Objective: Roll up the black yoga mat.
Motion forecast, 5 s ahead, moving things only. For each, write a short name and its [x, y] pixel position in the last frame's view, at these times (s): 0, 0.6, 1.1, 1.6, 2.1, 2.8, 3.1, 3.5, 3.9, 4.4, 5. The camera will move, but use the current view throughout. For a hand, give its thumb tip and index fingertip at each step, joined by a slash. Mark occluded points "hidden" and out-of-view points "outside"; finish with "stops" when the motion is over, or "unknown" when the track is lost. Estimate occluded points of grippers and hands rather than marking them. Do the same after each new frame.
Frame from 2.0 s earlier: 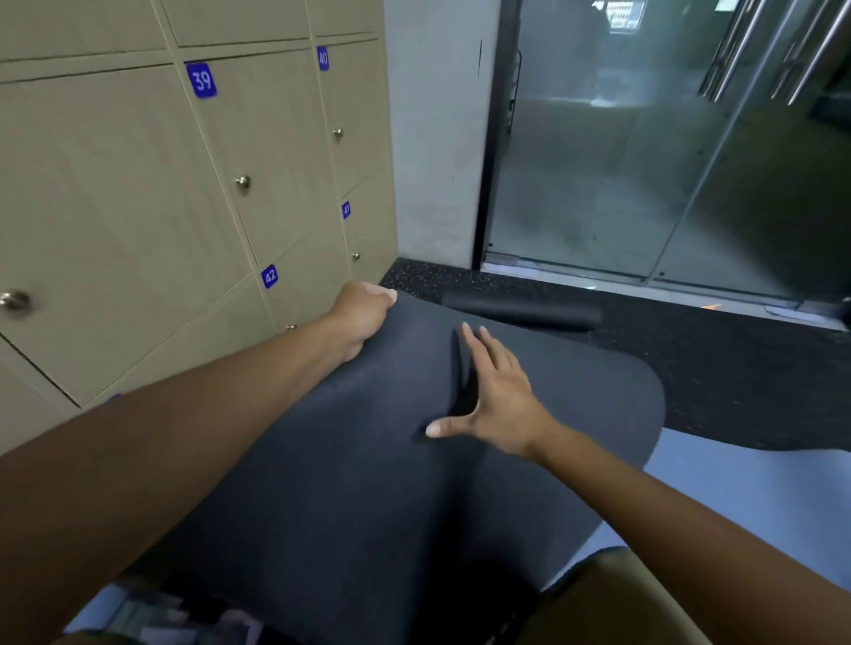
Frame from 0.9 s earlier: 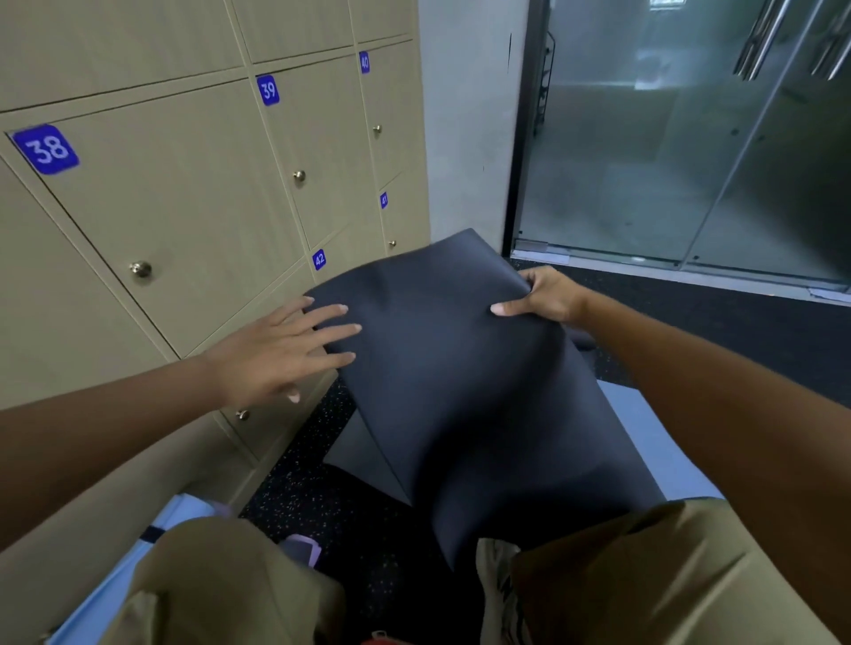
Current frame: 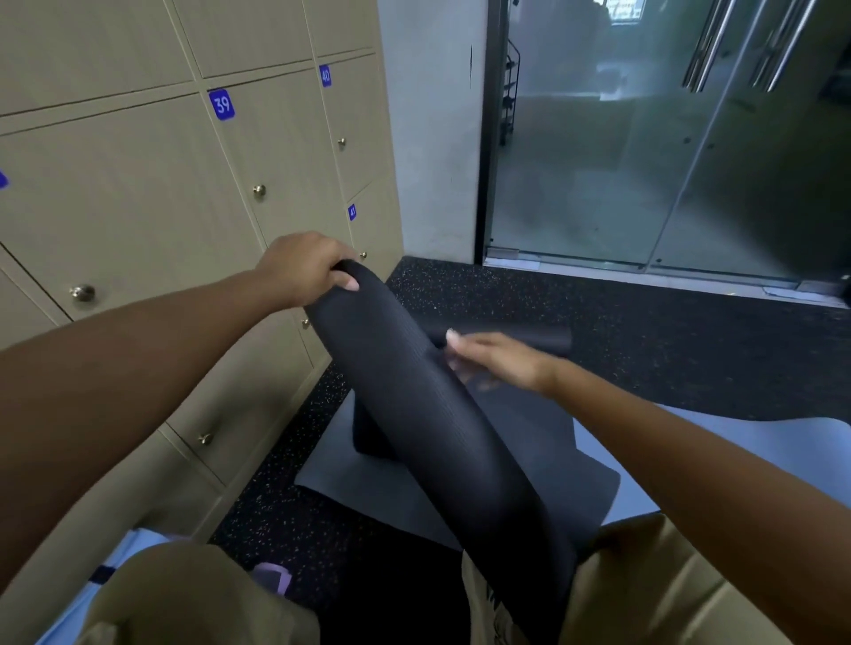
black yoga mat: [445, 426] [464, 384] [450, 354] [465, 515] outside outside outside outside outside outside outside
left hand: [355, 280]/[336, 277] [304, 240]/[278, 248] [330, 214]/[314, 218] [247, 379]/[211, 392] outside outside outside outside outside outside outside
right hand: [448, 338]/[443, 361] [496, 322]/[512, 311] [519, 229]/[545, 202] [614, 411]/[636, 394] outside outside outside outside outside outside outside

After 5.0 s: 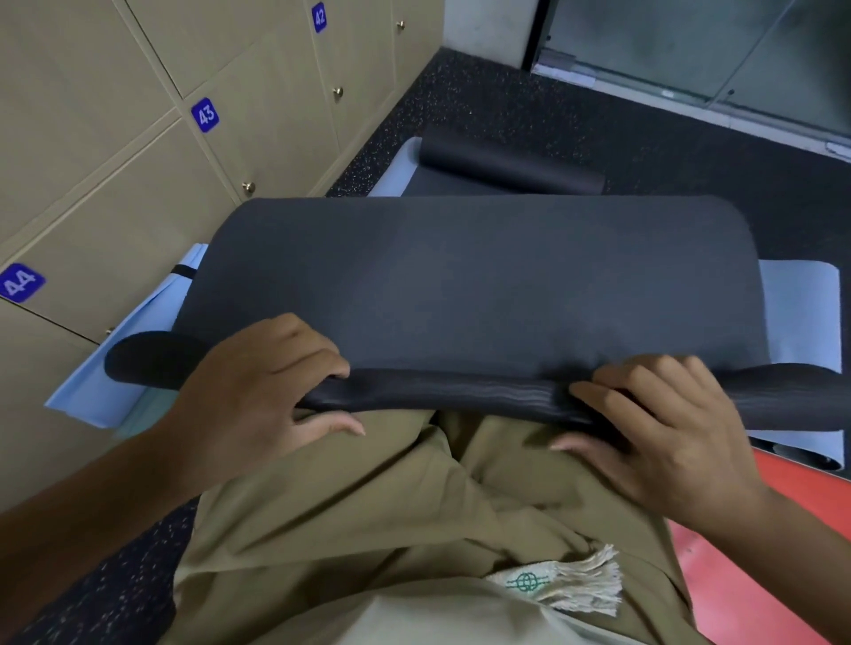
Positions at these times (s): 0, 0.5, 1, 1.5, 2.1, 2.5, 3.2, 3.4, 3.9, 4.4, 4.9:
black yoga mat: [472, 299] [476, 286] [473, 261] [485, 246] [484, 229] [485, 223] [486, 199] [485, 200] [491, 196] [491, 185] [500, 176]
left hand: [370, 414]/[334, 375] [361, 336]/[343, 350] [380, 322]/[360, 315] [388, 290]/[365, 302] [397, 249]/[396, 260] [411, 268]/[394, 259] [415, 198]/[426, 207] [434, 244]/[415, 210] [438, 192]/[422, 208] [451, 206]/[433, 170] [456, 174]/[440, 180]
right hand: [557, 413]/[588, 376] [566, 348]/[572, 354] [563, 316]/[570, 321] [555, 297]/[582, 292] [549, 263]/[557, 271] [540, 240]/[557, 249] [538, 220]/[545, 231] [534, 205]/[538, 227] [527, 225]/[547, 201] [532, 168]/[536, 191] [529, 187]/[544, 168]

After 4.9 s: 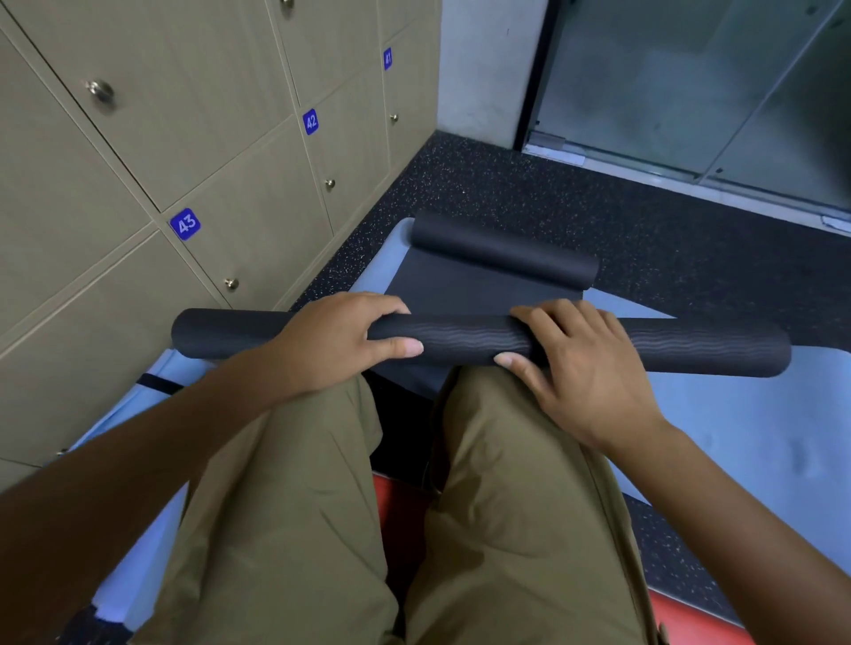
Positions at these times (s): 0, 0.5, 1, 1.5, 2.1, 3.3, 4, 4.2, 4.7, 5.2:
black yoga mat: [472, 335] [470, 312] [479, 283] [546, 103] hidden outside outside [442, 622] [439, 550] [430, 434]
left hand: [418, 345]/[405, 336] [425, 328]/[400, 277] [435, 285]/[398, 244] [509, 1]/outside unknown
right hand: [505, 349]/[524, 317] [505, 284]/[516, 314] [493, 303]/[521, 247] [617, 56]/outside unknown

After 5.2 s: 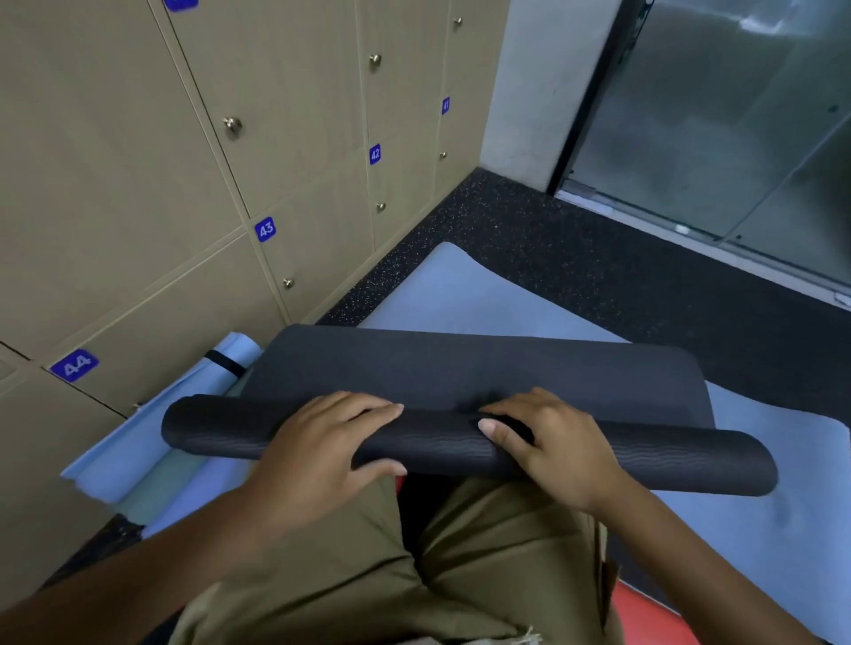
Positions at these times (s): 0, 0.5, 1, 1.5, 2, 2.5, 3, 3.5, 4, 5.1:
black yoga mat: [468, 415] [463, 378] [456, 351] [453, 338] [451, 324] [453, 316] [452, 303] [458, 282] [468, 170] [412, 457]
left hand: [407, 462]/[396, 413] [400, 377]/[400, 377] [415, 378]/[395, 344] [415, 326]/[397, 335] [417, 332]/[404, 303] [427, 324]/[410, 295] [424, 319]/[407, 284] [418, 284]/[404, 242] [425, 137]/[405, 62] [327, 563]/[327, 474]
right hand: [488, 420]/[480, 412] [486, 395]/[496, 375] [473, 332]/[485, 359] [486, 339]/[498, 328] [476, 297]/[492, 322] [477, 304]/[491, 302] [465, 287]/[491, 300] [492, 296]/[494, 245] [535, 153]/[548, 79] [443, 564]/[445, 451]

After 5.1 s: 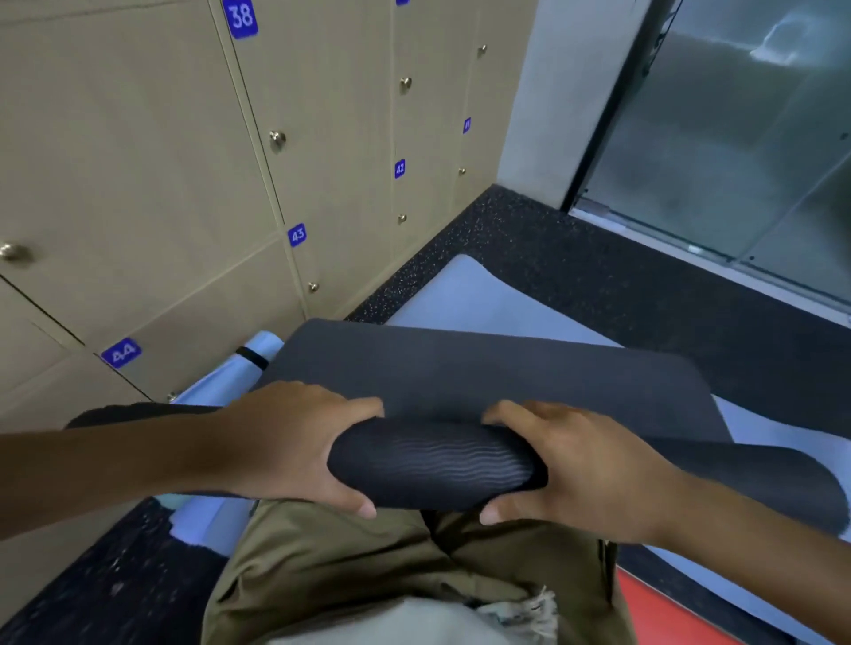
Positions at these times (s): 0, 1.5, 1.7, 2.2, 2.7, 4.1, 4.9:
black yoga mat: [452, 432] [455, 394] [457, 392] [454, 374] [452, 359] [453, 319] [454, 305]
left hand: [377, 521]/[374, 446] [411, 449]/[416, 399] [413, 441]/[418, 386] [412, 385]/[421, 354] [438, 405]/[427, 339] [433, 356]/[425, 296] [440, 306]/[433, 285]
right hand: [482, 524]/[481, 430] [474, 391]/[470, 395] [473, 381]/[473, 373] [491, 386]/[495, 360] [481, 334]/[483, 344] [486, 280]/[504, 307] [499, 329]/[494, 288]

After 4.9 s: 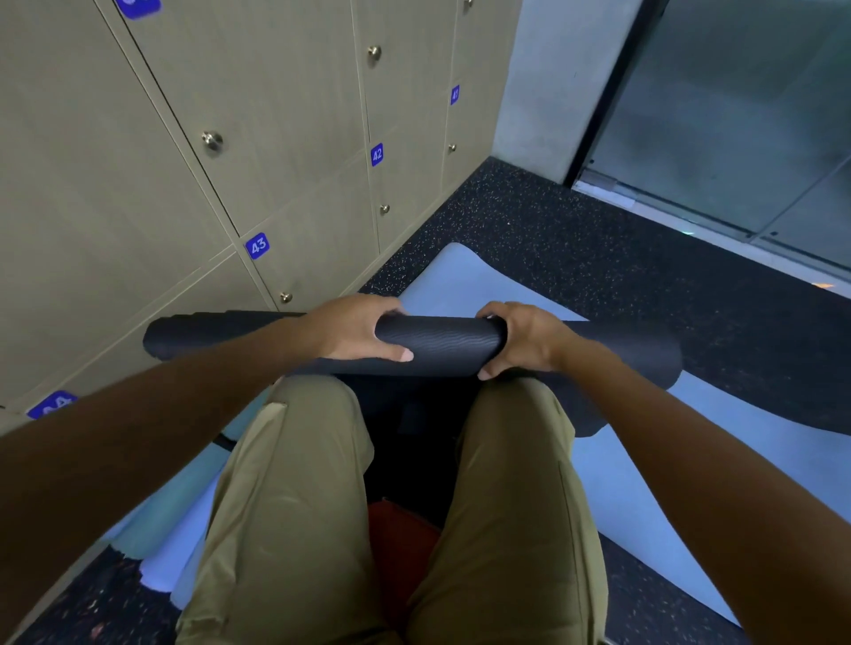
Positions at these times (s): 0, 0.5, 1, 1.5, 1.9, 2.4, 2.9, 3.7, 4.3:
black yoga mat: [428, 348] [437, 328] [441, 277] [352, 441] [377, 612] [380, 636] [389, 601] [394, 527] [403, 478]
left hand: [409, 356]/[403, 324] [385, 356]/[398, 291] [375, 291]/[383, 196] [233, 534]/[276, 356] outside/[310, 566] outside/[324, 606] outside/[352, 572] [349, 587]/[348, 504] [367, 486]/[366, 429]
right hand: [482, 377]/[478, 321] [490, 347]/[486, 303] [509, 312]/[510, 180] [432, 533]/[442, 331] outside/[430, 576] outside/[416, 608] outside/[410, 545] [441, 507]/[459, 507] [455, 497]/[472, 433]

